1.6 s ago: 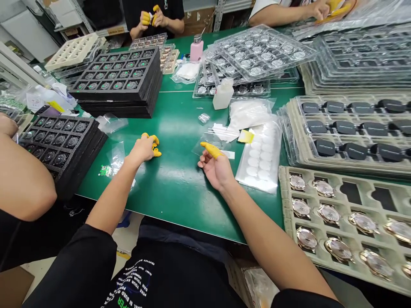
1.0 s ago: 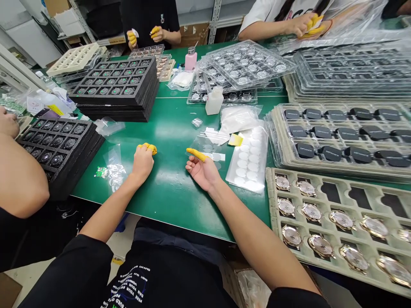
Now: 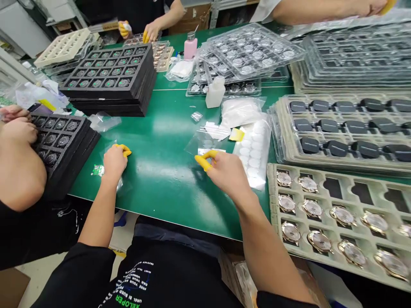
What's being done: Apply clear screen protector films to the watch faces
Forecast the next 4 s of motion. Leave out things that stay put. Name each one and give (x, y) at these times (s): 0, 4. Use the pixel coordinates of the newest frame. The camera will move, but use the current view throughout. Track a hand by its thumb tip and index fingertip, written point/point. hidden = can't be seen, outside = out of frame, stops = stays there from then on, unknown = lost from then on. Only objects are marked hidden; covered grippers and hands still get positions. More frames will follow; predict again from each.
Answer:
clear plastic tray of rose-gold watches: (159, 54) (151, 49)
left hand: (122, 155)/(124, 153) (160, 34)/(160, 48)
right hand: (198, 161)/(201, 165) (161, 163)/(160, 163)

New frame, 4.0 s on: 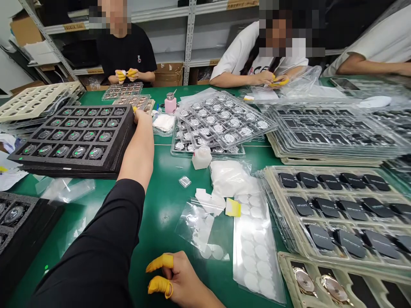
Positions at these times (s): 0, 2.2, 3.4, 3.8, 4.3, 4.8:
clear plastic tray of rose-gold watches: (134, 104) (148, 239) (138, 265) (129, 250) (140, 239) (144, 218)
rose-gold watch case: hidden hidden hidden hidden (176, 269) (165, 260)
clear protector film sheet: (200, 229) hidden hidden hidden hidden (195, 198)
left hand: (142, 97)/(142, 108) (65, 288)/(61, 297) outside (126, 307)/(125, 299) (157, 296)/(165, 303) (156, 275)/(162, 284)
right hand: (144, 296)/(144, 276) (203, 244)/(202, 220) (195, 240)/(162, 238) (183, 233)/(173, 221) (169, 215)/(172, 210) (184, 189)/(182, 183)

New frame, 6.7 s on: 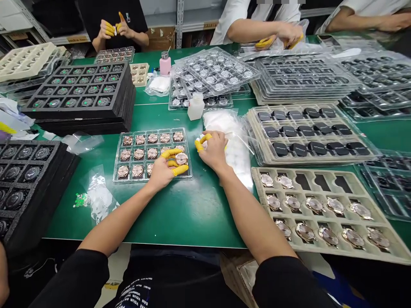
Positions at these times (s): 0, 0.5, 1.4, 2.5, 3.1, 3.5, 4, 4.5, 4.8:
rose-gold watch case: (181, 158) (182, 164) (183, 164) (182, 165) (181, 167) (183, 164) (163, 150) (175, 156) (180, 162)
small white wiping cloth: (201, 140) (202, 139) (209, 89) (207, 90) (186, 167) (190, 162) (205, 155) (201, 157) (185, 164)
left hand: (188, 169)/(181, 153) (187, 174)/(183, 158) (186, 174)/(185, 160) (186, 175)/(186, 160) (188, 176)/(188, 161) (187, 176)/(187, 160) (162, 154)/(172, 148) (181, 167)/(177, 148) (187, 173)/(183, 156)
right hand: (199, 142)/(201, 143) (197, 138)/(199, 134) (204, 90)/(206, 83) (201, 93)/(201, 92) (188, 166)/(185, 165) (187, 166)/(184, 165) (202, 152)/(204, 150) (199, 154)/(201, 152) (185, 165)/(182, 163)

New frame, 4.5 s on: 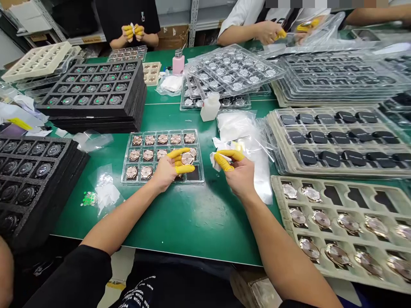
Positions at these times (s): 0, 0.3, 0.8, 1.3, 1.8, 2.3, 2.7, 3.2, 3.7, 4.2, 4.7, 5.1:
rose-gold watch case: (187, 158) (192, 166) (193, 167) stops
small white wiping cloth: (216, 161) (197, 168) (201, 169) (199, 170) (200, 172) (199, 169) (198, 170) (200, 175) (202, 171) (199, 168) (200, 168) (199, 172)
left hand: (194, 171)/(189, 151) (199, 177)/(195, 159) (196, 179)/(196, 162) stops
right hand: (214, 158)/(216, 156) (198, 169)/(195, 167) stops

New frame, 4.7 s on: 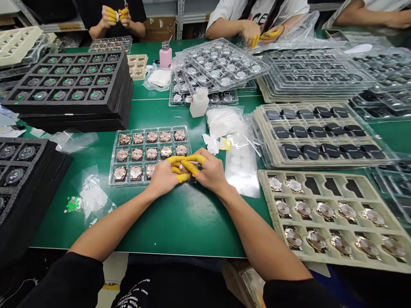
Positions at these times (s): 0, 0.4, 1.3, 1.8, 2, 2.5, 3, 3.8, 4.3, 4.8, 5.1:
rose-gold watch case: (184, 167) (184, 168) (183, 164) (187, 176) (184, 175) (189, 177) (192, 180) (190, 173) (192, 182) stops
clear protector film sheet: (245, 144) (245, 144) (244, 156) (216, 163) (220, 157) (212, 163) (212, 166) (211, 194) (194, 205) (199, 202) (195, 201)
small white wiping cloth: (191, 167) (190, 171) (186, 128) stops
left hand: (189, 179)/(188, 162) (190, 179)/(188, 161) (190, 175)/(185, 157) (189, 190)/(189, 166) (190, 193)/(190, 168) (193, 188)/(192, 169) (193, 186)/(197, 175) (197, 189)/(192, 164) (191, 187)/(196, 174) stops
right hand: (187, 167)/(185, 166) (188, 168)/(185, 167) (251, 142)/(254, 136) (227, 154)/(233, 138) (226, 153)/(228, 139) (229, 142)/(224, 137) (208, 166)/(212, 148) (198, 167)/(202, 158) (197, 177)/(195, 168) (203, 172)/(200, 171) (204, 169)/(200, 166)

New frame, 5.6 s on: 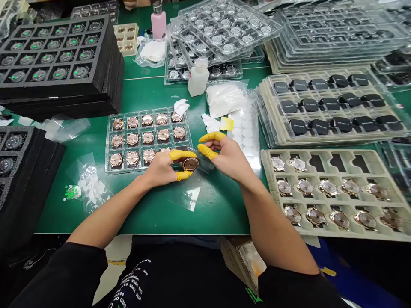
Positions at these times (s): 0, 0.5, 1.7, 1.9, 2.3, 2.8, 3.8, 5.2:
rose-gold watch case: (190, 164) (190, 166) (185, 157) stops
clear protector film sheet: (193, 185) (191, 158) (187, 182) stops
small white wiping cloth: (211, 123) (211, 123) (211, 123) (211, 123) (211, 123) (211, 123) (209, 127) (196, 63)
left hand: (189, 171)/(195, 158) (188, 171)/(195, 160) (190, 169)/(189, 149) stops
right hand: (199, 149)/(198, 145) (201, 152)/(199, 151) (190, 156)/(188, 155) (190, 156)/(188, 156) (190, 156)/(189, 156) (189, 155)/(189, 156) (211, 126)/(213, 126) (212, 29)/(211, 44)

